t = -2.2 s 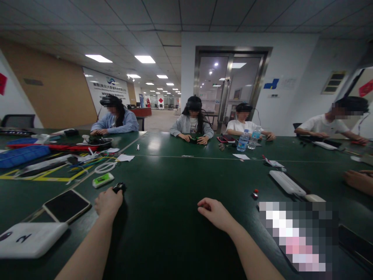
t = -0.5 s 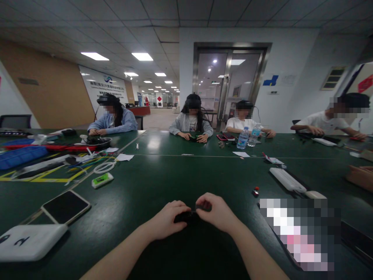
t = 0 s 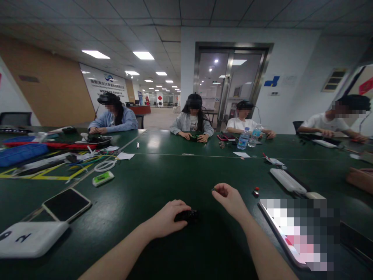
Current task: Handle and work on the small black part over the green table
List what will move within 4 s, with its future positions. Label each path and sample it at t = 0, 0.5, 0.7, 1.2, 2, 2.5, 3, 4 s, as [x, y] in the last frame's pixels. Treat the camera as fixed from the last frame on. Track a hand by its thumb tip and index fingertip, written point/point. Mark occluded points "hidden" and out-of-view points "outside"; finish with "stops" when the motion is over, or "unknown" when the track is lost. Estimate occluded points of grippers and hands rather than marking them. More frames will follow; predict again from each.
small black device body: [186, 215] [185, 215] [185, 214] [185, 213] [184, 213] [183, 212] [184, 215] [121, 186]
left hand: [186, 225]/[194, 211] [186, 224]/[193, 211] [185, 224]/[193, 210] [184, 222]/[193, 208] [185, 222]/[193, 210] [184, 222]/[191, 211] [184, 222]/[193, 219] [118, 187]/[118, 183]
right hand: [212, 192]/[213, 191] [212, 195]/[212, 191] [213, 195]/[213, 191] [216, 196]/[213, 192] [193, 216]/[188, 209] [192, 221]/[188, 217] [191, 223]/[188, 217] [209, 200]/[207, 200]

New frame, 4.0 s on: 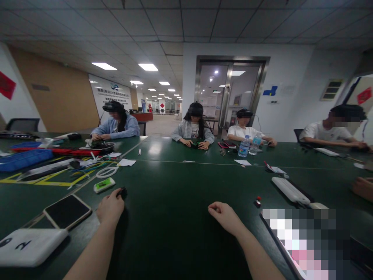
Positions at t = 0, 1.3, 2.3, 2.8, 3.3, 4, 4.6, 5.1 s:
small black device body: [121, 193] [120, 194] [120, 193] [120, 193] [120, 193] [120, 193] [135, 193] [187, 224]
left hand: [119, 194]/[119, 190] [119, 193]/[118, 190] [120, 193]/[118, 191] [121, 193]/[118, 191] [121, 193]/[113, 191] [124, 194]/[116, 193] [136, 194]/[132, 190] [185, 231]/[193, 219]
right hand: [210, 210]/[208, 209] [209, 210]/[207, 210] [209, 210]/[207, 210] [209, 211]/[207, 210] [209, 211]/[207, 210] [209, 210]/[207, 210] [209, 211]/[206, 210] [195, 234]/[192, 220]

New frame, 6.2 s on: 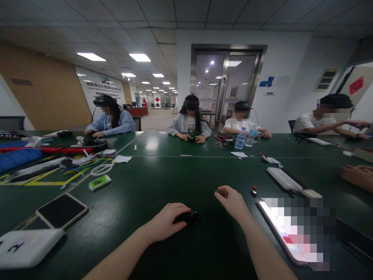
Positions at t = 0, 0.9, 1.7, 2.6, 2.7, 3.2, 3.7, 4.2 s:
small black device body: [185, 217] [185, 216] [183, 216] [185, 213] [179, 206] [116, 190] stops
small dark cap piece: [218, 191] [205, 194] hidden hidden hidden hidden hidden hidden
left hand: [185, 226]/[192, 212] [185, 226]/[192, 211] [184, 225]/[192, 215] [182, 224]/[194, 220] [174, 215]/[185, 210] [113, 192]/[112, 187] [113, 190]/[112, 186] [109, 192]/[112, 187]
right hand: [216, 194]/[216, 191] [203, 199]/[202, 193] [193, 223]/[190, 218] [194, 224]/[192, 214] [198, 211]/[196, 207] [206, 203]/[203, 203] stops

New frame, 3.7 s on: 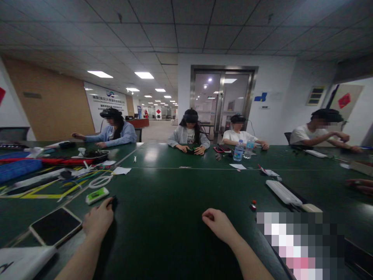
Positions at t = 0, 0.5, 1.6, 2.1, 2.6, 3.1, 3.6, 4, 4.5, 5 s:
small black device body: [112, 203] [111, 205] [115, 203] [113, 204] [112, 205] [109, 206] [161, 213] [179, 240] [181, 239] [181, 237]
left hand: [110, 203]/[109, 199] [105, 206]/[108, 201] [110, 205]/[113, 198] [112, 206]/[114, 201] [113, 205]/[107, 198] [108, 207]/[104, 204] [161, 218]/[161, 209] [180, 252]/[188, 235] [181, 251]/[188, 233] [181, 251]/[187, 230]
right hand: [204, 219]/[201, 218] [205, 218]/[202, 218] [205, 220]/[202, 221] [205, 220]/[204, 224] [206, 221]/[204, 223] [206, 221]/[204, 223] [200, 226]/[196, 224] [190, 252]/[184, 244] [211, 204]/[213, 202] [209, 206]/[208, 204]

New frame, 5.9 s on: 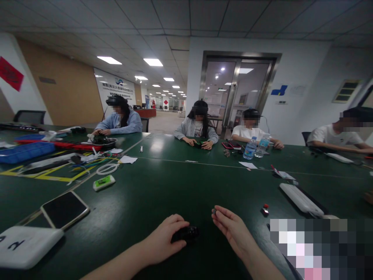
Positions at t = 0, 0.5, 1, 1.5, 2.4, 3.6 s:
small black device body: [185, 233] [185, 233] [184, 234] [183, 235] [152, 193] [118, 189]
small dark cap piece: [213, 211] [215, 210] [197, 229] [195, 237] hidden hidden
left hand: [183, 245]/[192, 227] [183, 246]/[192, 227] [184, 247]/[192, 228] [183, 246]/[192, 228] [144, 199]/[152, 193] [116, 190]/[116, 187]
right hand: [216, 211]/[215, 207] [216, 210]/[216, 206] [197, 233]/[192, 226] [194, 242]/[188, 236] [206, 228]/[203, 225] [207, 230]/[203, 226]

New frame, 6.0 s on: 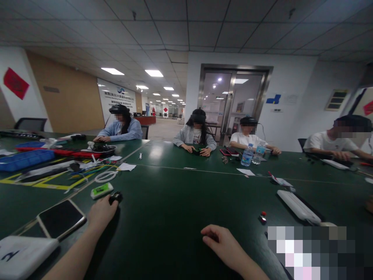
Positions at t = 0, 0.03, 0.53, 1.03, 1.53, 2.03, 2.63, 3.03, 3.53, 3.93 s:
small dark cap piece: hidden hidden [195, 248] [192, 250] [207, 222] [215, 214] [213, 216] [206, 225] [193, 243] [192, 247]
right hand: [204, 239]/[200, 235] [204, 238]/[200, 235] [192, 271]/[187, 244] [192, 261]/[185, 250] [205, 228]/[202, 223] [214, 216]/[213, 213] [212, 217]/[211, 214] [203, 226]/[202, 221] [190, 249]/[188, 243] [189, 253]/[185, 248]

